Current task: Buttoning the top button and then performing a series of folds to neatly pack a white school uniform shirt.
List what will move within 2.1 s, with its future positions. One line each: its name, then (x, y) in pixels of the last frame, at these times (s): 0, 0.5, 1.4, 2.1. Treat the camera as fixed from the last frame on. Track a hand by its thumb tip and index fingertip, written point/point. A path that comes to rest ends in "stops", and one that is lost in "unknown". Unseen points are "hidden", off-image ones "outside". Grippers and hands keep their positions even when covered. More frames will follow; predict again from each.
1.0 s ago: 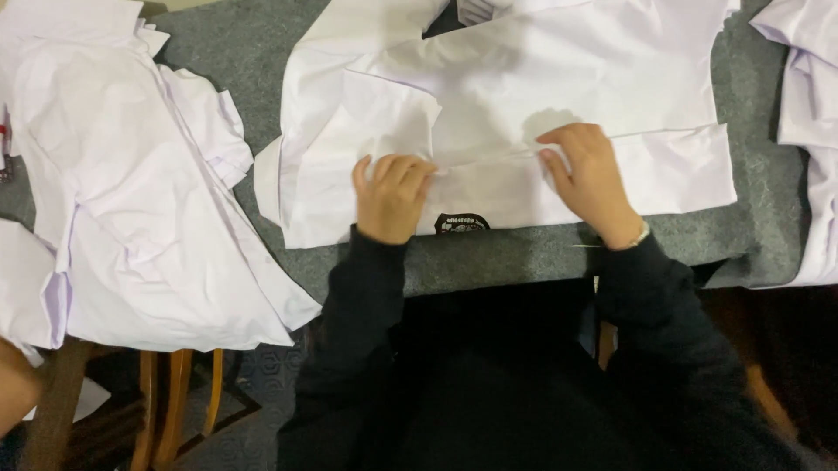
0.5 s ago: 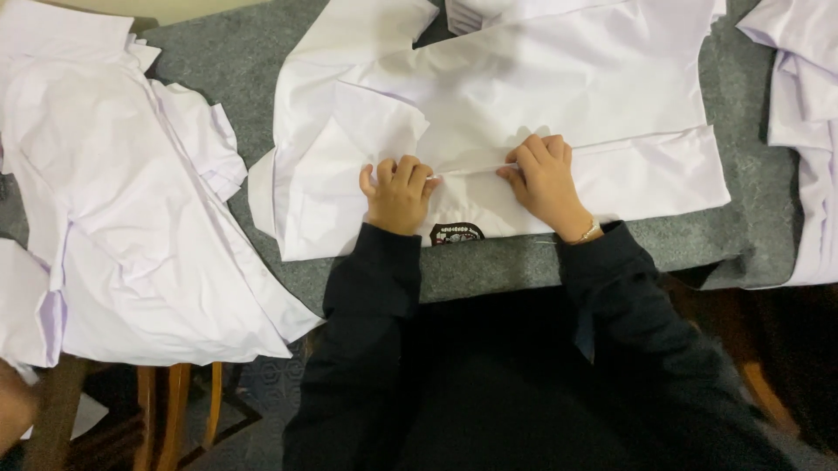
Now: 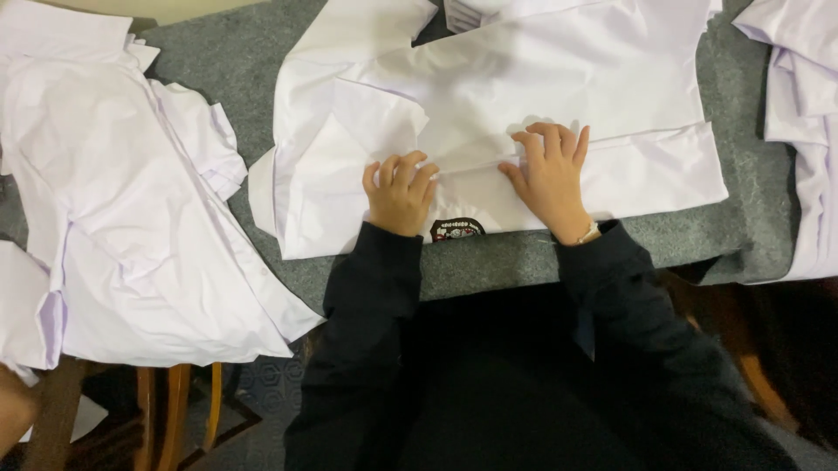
left hand: (439, 179)/(433, 173) (468, 216)/(470, 181) stops
right hand: (503, 165)/(517, 139) (473, 213)/(468, 173) (631, 166)/(662, 123) (626, 142)/(647, 109)

